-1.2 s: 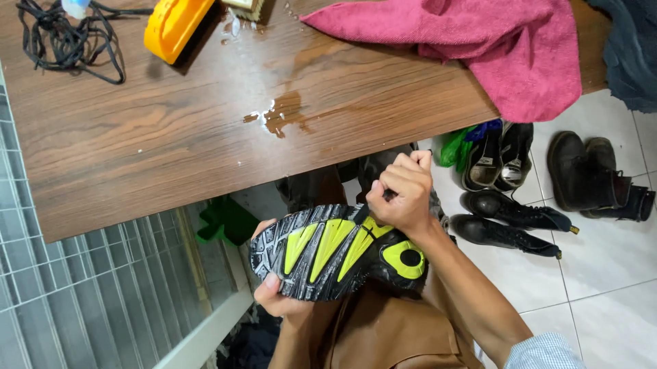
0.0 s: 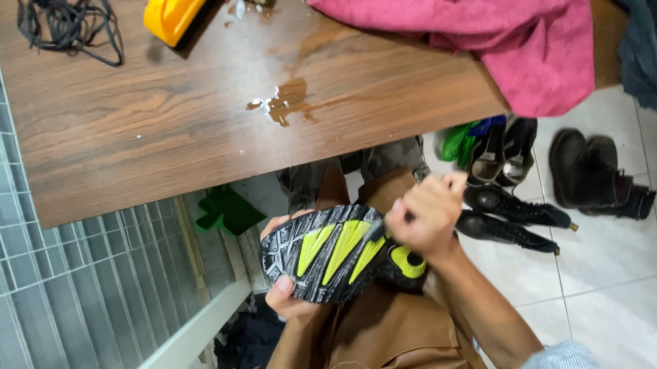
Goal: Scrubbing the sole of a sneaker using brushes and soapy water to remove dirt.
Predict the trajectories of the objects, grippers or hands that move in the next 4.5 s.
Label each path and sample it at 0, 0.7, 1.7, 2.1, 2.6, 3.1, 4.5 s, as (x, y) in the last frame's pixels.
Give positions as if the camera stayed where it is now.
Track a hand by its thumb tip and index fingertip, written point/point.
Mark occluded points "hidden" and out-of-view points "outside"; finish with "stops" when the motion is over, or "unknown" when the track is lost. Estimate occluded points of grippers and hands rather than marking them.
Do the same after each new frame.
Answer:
small dark scrubbing brush: (390, 221) (367, 245) (350, 273) (360, 235) (363, 262) (395, 224) (370, 257)
left hand: (287, 282)/(284, 225) (291, 294)/(285, 233) (297, 285)/(293, 225) (298, 278)/(293, 220) (300, 276)/(294, 218) (296, 285)/(289, 227) (296, 291)/(286, 230)
right hand: (402, 205)/(412, 228) (380, 215)/(387, 234) (352, 235)/(371, 250) (364, 215)/(380, 236) (366, 236)/(384, 256) (396, 214)/(399, 236) (376, 228)/(384, 253)

